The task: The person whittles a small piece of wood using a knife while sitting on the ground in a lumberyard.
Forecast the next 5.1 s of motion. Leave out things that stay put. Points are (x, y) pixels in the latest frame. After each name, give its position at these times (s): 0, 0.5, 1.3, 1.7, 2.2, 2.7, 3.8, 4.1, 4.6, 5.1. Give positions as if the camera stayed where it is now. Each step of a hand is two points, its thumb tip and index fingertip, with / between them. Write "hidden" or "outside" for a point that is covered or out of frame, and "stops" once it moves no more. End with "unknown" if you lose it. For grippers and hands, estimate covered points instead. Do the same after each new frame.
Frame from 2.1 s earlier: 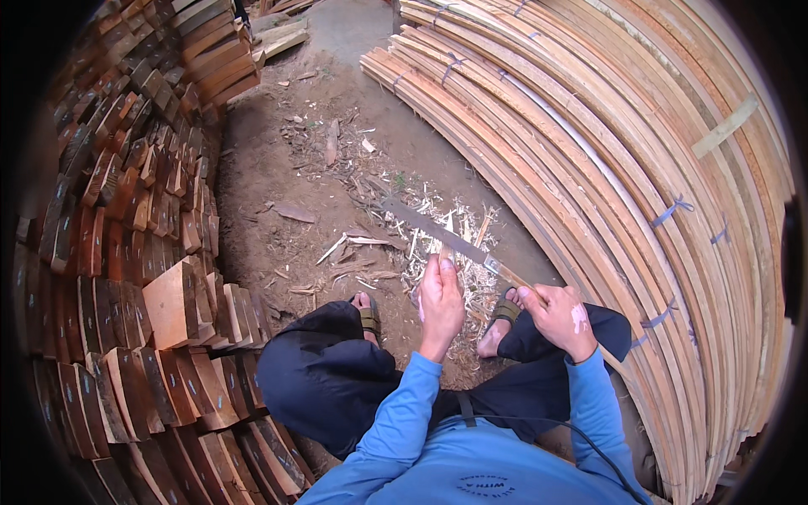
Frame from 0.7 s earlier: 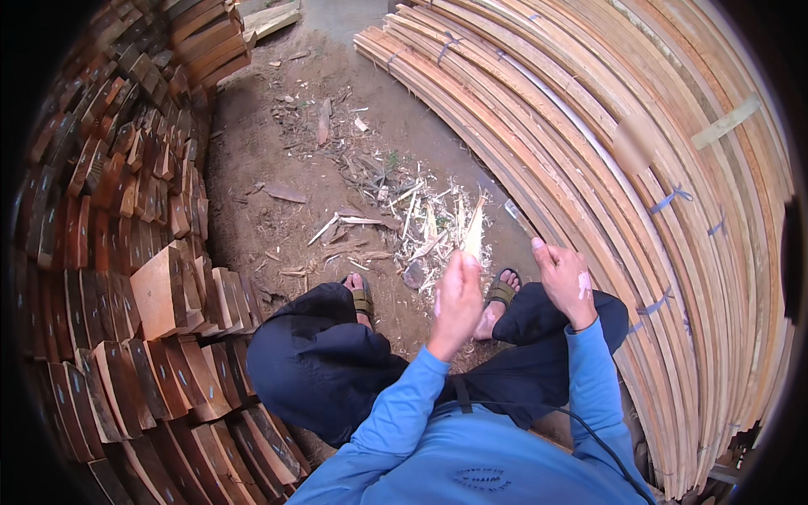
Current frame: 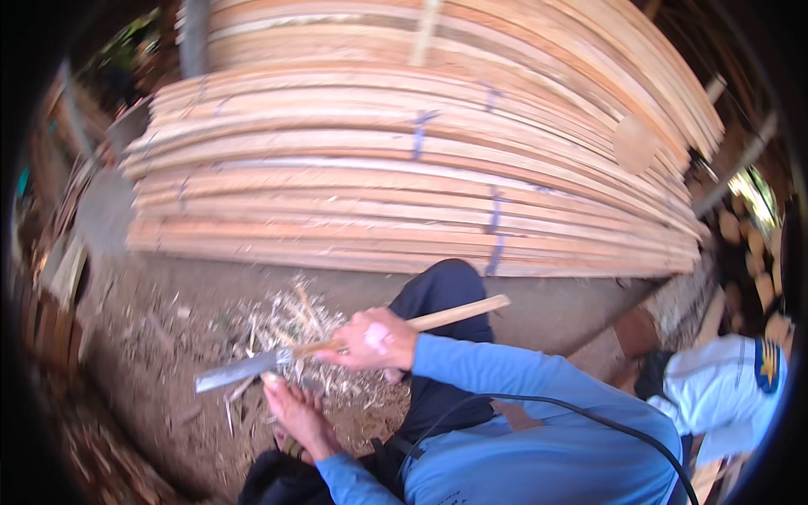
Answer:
hand saw with long wooden handle: (285, 357) (304, 357) (316, 341) (297, 316) (319, 296) (319, 292) (299, 311) (316, 352) (297, 308) (317, 346)
small pointed piece of pale wood: (269, 375) (286, 374) (291, 368) (297, 360) (180, 451) (219, 468) (293, 366) (282, 380) (310, 361) (285, 382)
left hand: (272, 379)/(278, 378) (278, 372)/(293, 382) (288, 368)/(305, 378) (301, 369)/(317, 383) (178, 450)/(207, 467) (214, 467)/(249, 482) (290, 373)/(309, 381) (278, 381)/(294, 388) (312, 373)/(329, 388) (279, 382)/(296, 391)
right hand: (325, 353)/(351, 345) (345, 357)/(376, 353) (350, 342)/(372, 340) (331, 323)/(361, 323) (365, 327)/(384, 322) (366, 303)/(377, 322) (332, 317)/(356, 322) (349, 351)/(374, 352) (331, 318)/(358, 317) (350, 346)/(368, 337)

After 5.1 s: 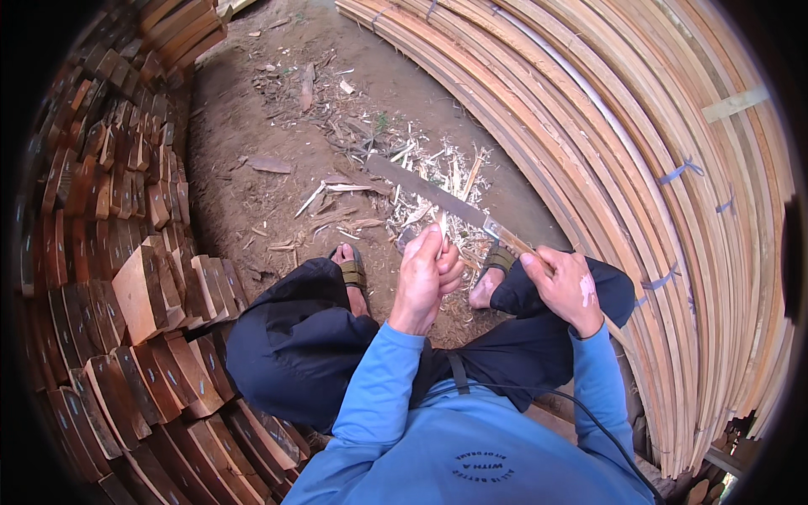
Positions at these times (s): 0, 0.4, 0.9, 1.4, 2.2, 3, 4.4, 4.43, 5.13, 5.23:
hand saw with long wooden handle: (492, 227) (498, 205) (485, 202) (482, 230) (481, 229) (486, 220) (500, 172) (501, 169) (487, 224) (504, 189)
small pointed piece of pale wood: (443, 230) (429, 220) (452, 224) (430, 234) (431, 229) (434, 231) (482, 227) (468, 218) (446, 227) (476, 227)
left hand: (437, 225)/(445, 248) (423, 219)/(431, 244) (444, 226)/(447, 254) (424, 219)/(431, 242) (424, 218)/(433, 244) (430, 223)/(432, 248) (464, 237)/(485, 278) (455, 231)/(482, 269) (455, 228)/(465, 245) (468, 235)/(475, 252)
right hand: (525, 258)/(536, 265) (528, 242)/(537, 258) (520, 232)/(534, 252) (515, 260)/(529, 272) (513, 257)/(525, 274) (519, 256)/(531, 270) (528, 205)/(543, 230) (528, 207)/(544, 232) (527, 250)/(545, 261) (532, 228)/(549, 244)

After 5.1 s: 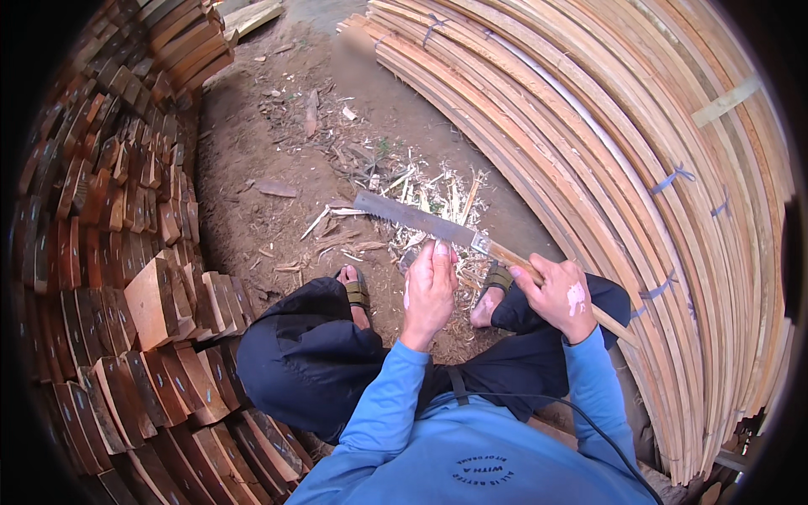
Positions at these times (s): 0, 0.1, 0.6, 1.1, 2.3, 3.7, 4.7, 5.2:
hand saw with long wooden handle: (481, 242) (496, 209) (493, 252) (513, 198) (496, 258) (496, 222) (506, 211) (484, 259)
small pointed piece of pale wood: (442, 246) (470, 246) (434, 246) (441, 234) (444, 262) (440, 240) (449, 239) (440, 256)
left hand: (450, 247)/(460, 263) (462, 253)/(470, 269) (432, 241)/(445, 260) (439, 242)/(453, 260) (435, 247)/(445, 271) (440, 252)/(449, 272) (446, 249)/(456, 269) (440, 251)/(446, 268)
right hand: (519, 266)/(538, 275) (523, 245)/(541, 260) (527, 278)/(545, 289) (535, 234)/(544, 253) (526, 286)/(543, 295) (524, 256)/(540, 275) (530, 249)/(543, 268) (515, 286)/(531, 287)

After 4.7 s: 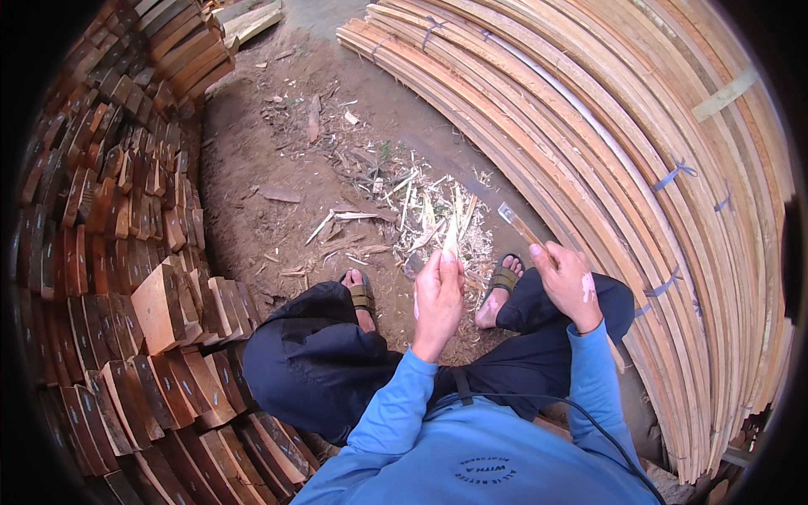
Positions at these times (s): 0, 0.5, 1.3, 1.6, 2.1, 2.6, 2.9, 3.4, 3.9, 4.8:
hand saw with long wooden handle: (506, 212) (486, 260) (497, 235) (497, 264) (511, 210) (519, 234) (493, 262) (508, 208) (488, 255) (476, 257)
small pointed piece of pale wood: (451, 241) (442, 258) (453, 243) (452, 268) (463, 248) (461, 242) (452, 258) (472, 254) (449, 256) (435, 251)
left hand: (448, 251)/(458, 271) (442, 253)/(449, 270) (448, 247)/(457, 262) (448, 254)/(452, 273) (456, 253)/(470, 280) (461, 252)/(474, 264) (453, 258)/(457, 267) (463, 267)/(464, 274) (448, 260)/(449, 268) (444, 258)/(441, 264)
right hand: (532, 249)/(545, 268) (517, 286)/(533, 286) (528, 269)/(544, 281) (529, 291)/(548, 298) (541, 242)/(557, 264) (545, 273)/(565, 286) (527, 295)/(549, 300) (523, 249)/(542, 263) (518, 284)/(535, 287) (510, 285)/(529, 294)

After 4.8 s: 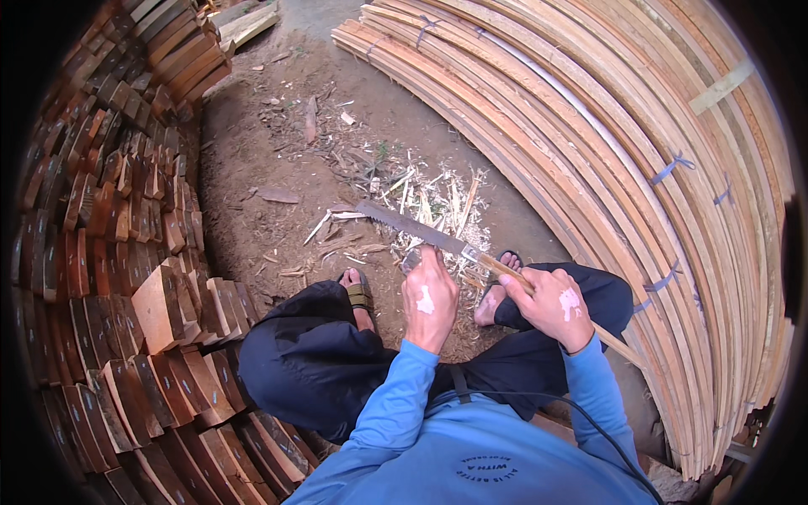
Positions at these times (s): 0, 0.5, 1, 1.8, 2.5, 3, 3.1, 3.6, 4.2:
hand saw with long wooden handle: (471, 252) (488, 213) (465, 242) (478, 223) (485, 232) (504, 228) (517, 216) (513, 191) (553, 157)
small pointed piece of pale wood: (429, 247) (430, 237) (435, 248) (448, 245) (446, 239) (413, 242) (431, 238) (499, 256) (536, 250)
left hand: (438, 255)/(436, 260) (434, 253)/(431, 259) (438, 257)/(435, 265) (452, 260)/(450, 264) (452, 250)/(451, 259) (420, 249)/(428, 261) (427, 248)/(435, 254) (500, 261)/(502, 257) (347, 384)/(339, 377)
right hand: (505, 280)/(525, 289) (515, 244)/(528, 267) (499, 265)/(521, 275) (513, 248)/(532, 263) (511, 270)/(534, 265) (528, 269)/(551, 269) (531, 263)/(553, 268) (518, 257)/(511, 258) (541, 230)/(539, 234)

